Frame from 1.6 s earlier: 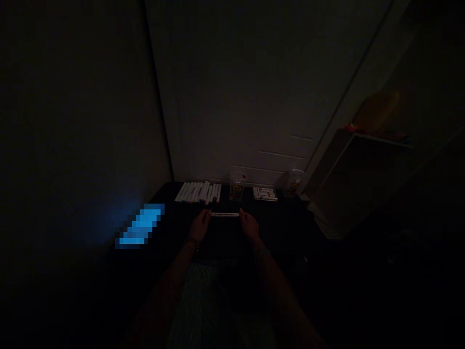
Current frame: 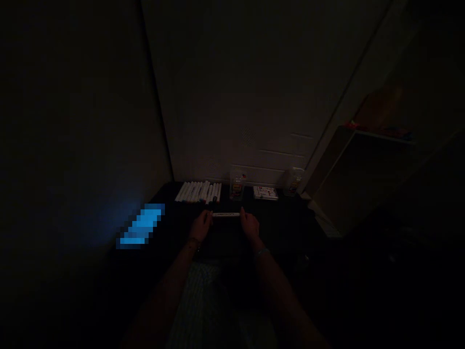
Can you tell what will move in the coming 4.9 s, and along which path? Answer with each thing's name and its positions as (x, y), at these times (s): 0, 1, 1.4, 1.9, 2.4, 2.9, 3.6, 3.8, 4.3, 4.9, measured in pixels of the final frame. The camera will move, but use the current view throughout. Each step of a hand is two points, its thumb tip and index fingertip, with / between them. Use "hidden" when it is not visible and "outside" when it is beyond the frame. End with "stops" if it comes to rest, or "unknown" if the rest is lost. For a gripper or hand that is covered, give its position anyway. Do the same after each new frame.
white marker pen: (227, 214) (227, 213) (226, 214) (227, 214) (221, 218) (220, 215) (245, 190) (252, 183) (240, 178) (237, 182)
left hand: (213, 214)/(213, 219) (212, 214)/(214, 214) (211, 214)/(213, 212) (211, 213)/(213, 211) (221, 221)/(221, 213) (222, 221)/(222, 218) (226, 225)/(223, 227) (225, 223)/(222, 227) stops
right hand: (243, 210)/(240, 218) (244, 210)/(240, 215) (242, 215)/(240, 214) (239, 218)/(239, 215) (229, 226)/(227, 222) (235, 216)/(231, 216) unknown

